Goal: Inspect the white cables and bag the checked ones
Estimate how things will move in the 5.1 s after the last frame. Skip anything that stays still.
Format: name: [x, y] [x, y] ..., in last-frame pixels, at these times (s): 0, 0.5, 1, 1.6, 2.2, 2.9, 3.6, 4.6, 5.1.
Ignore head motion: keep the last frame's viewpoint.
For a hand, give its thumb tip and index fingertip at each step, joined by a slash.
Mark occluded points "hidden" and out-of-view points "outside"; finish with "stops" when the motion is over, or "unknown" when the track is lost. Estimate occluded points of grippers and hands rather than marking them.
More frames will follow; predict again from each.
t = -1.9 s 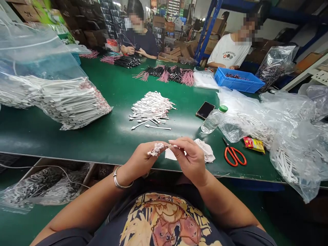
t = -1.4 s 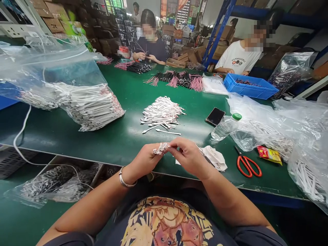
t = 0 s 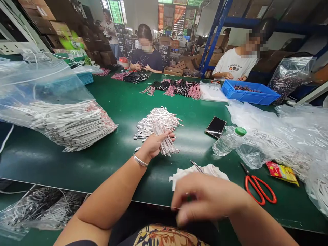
right hand: [182, 214]/[177, 209] [178, 149]/[175, 152] [180, 148]/[179, 154] [180, 147]/[179, 155] [181, 148]/[180, 155] [182, 148]/[180, 153] [181, 149]/[179, 154] [185, 144]/[179, 154] [180, 155]/[176, 154]

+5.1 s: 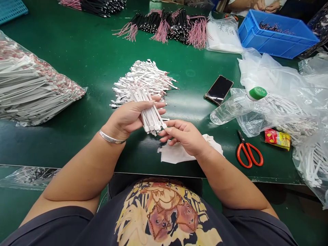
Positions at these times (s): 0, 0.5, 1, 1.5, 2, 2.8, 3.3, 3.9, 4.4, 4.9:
right hand: [166, 128]/[161, 126] [164, 129]/[163, 129] [163, 129]/[163, 131] [164, 126]/[161, 128] [164, 129]/[161, 127] [168, 127]/[164, 124] [168, 122]/[165, 125] [166, 128]/[168, 117] [169, 118]/[167, 125] [169, 120]/[166, 126]

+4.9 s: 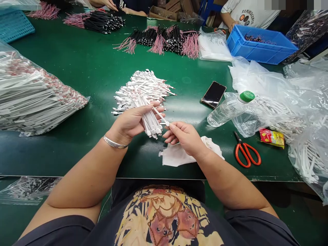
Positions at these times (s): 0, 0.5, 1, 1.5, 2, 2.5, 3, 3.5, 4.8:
right hand: [169, 123]/[166, 129] [165, 127]/[165, 134] [166, 128]/[166, 133] [166, 129]/[165, 133] [164, 132]/[164, 136] [163, 132]/[164, 136] [164, 131]/[166, 136] [166, 129]/[167, 134] [163, 133]/[162, 134]

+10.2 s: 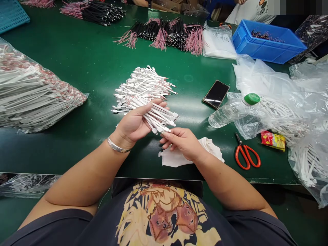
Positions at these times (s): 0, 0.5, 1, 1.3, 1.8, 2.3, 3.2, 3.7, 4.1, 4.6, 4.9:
left hand: [153, 104]/[160, 101] [155, 106]/[162, 102] [155, 106]/[162, 102] [154, 106]/[162, 100] [155, 106]/[162, 101] [154, 106]/[161, 102] [158, 107]/[165, 103] stops
right hand: [163, 133]/[161, 137] [164, 133]/[163, 135] [165, 133]/[164, 134] [163, 136]/[161, 136] [165, 131]/[166, 133] [162, 133]/[158, 134] [163, 137]/[162, 133] [162, 137]/[163, 134] [163, 136]/[163, 132] [162, 134]/[162, 134] [161, 138]/[162, 135]

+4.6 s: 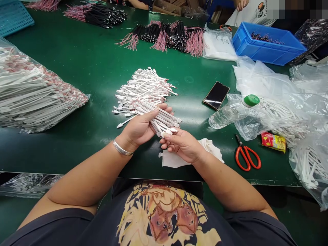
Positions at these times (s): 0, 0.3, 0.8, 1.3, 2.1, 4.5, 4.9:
bunch of white cables: [161, 120] [162, 120] [162, 120] [162, 121] [159, 119] [151, 188] [151, 184]
left hand: [160, 110]/[167, 105] [160, 110]/[167, 106] [160, 111]/[168, 106] [160, 110]/[167, 106] [157, 110]/[164, 106] [154, 205]/[169, 195] [133, 204]/[138, 196]
right hand: [163, 135]/[162, 135] [162, 138]/[162, 136] [162, 139]/[165, 137] [161, 138]/[161, 135] [166, 130]/[163, 135] [140, 217]/[139, 209] [143, 205]/[139, 204]

